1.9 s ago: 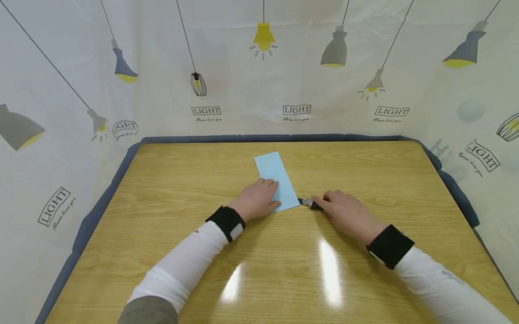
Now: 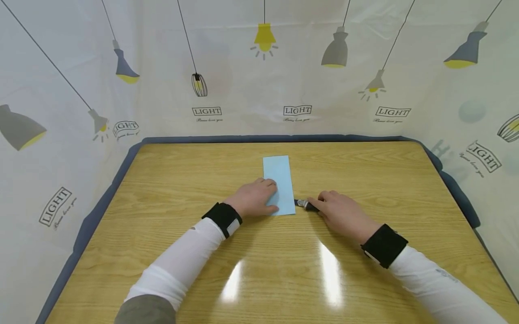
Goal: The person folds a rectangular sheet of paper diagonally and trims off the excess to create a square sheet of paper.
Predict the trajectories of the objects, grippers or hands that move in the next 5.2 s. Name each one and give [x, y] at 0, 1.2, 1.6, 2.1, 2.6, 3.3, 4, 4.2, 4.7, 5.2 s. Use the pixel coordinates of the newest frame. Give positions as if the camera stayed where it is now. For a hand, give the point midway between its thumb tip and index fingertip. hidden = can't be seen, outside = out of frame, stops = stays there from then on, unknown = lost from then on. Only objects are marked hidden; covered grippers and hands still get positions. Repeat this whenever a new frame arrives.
black and orange utility knife: [318, 210] [322, 207] [327, 204] [326, 204] [314, 200] [319, 197] [322, 196] [323, 195] [316, 194] [312, 192]
right hand: [311, 203] [313, 201] [318, 198] [317, 200] [307, 195] [311, 191] [314, 190] [314, 190] [309, 188] [306, 186]

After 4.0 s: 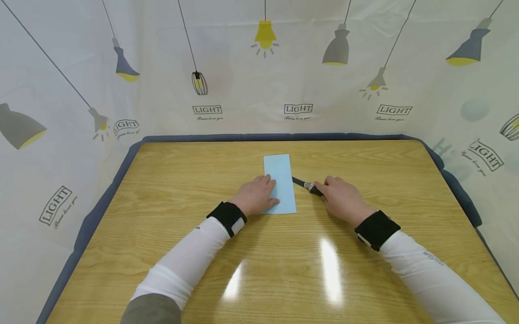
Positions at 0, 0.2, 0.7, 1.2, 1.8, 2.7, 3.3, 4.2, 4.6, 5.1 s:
black and orange utility knife: [323, 194] [323, 194] [317, 192] [313, 191] [318, 188] [313, 186] [311, 184] [315, 182] [310, 180] [308, 179]
right hand: [315, 189] [315, 189] [309, 187] [306, 184] [311, 181] [307, 180] [305, 177] [309, 177] [304, 174] [302, 171]

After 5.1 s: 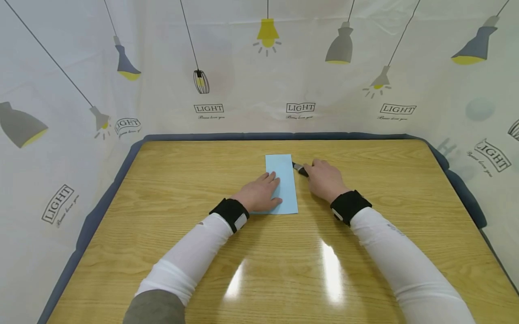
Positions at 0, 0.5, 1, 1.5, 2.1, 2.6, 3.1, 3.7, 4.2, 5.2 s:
black and orange utility knife: [310, 178] [315, 176] [319, 174] [336, 173] [374, 183] stops
right hand: [304, 171] [309, 169] [314, 167] [331, 167] [367, 178] [367, 178] [332, 177] [282, 194] [281, 194] [268, 193]

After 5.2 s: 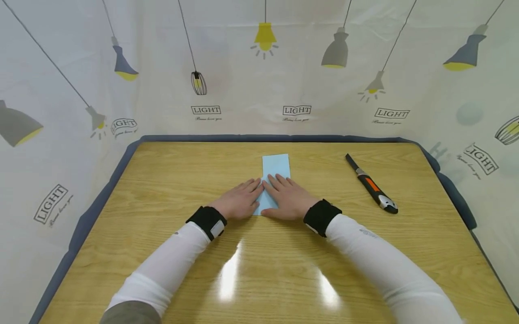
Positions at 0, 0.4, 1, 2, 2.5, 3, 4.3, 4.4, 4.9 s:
light blue paper sheet: [259, 203] [259, 203] [259, 203] [259, 203] [275, 192] [276, 191] [271, 175] [271, 177] [268, 183]
narrow light blue paper strip: [277, 183] [291, 183] [313, 184] [320, 184] stops

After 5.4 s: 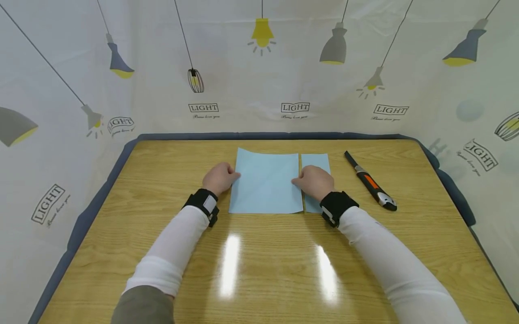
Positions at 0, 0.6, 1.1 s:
left hand: [238, 176] [238, 175] [247, 169]
right hand: [298, 183] [290, 173] [283, 176]

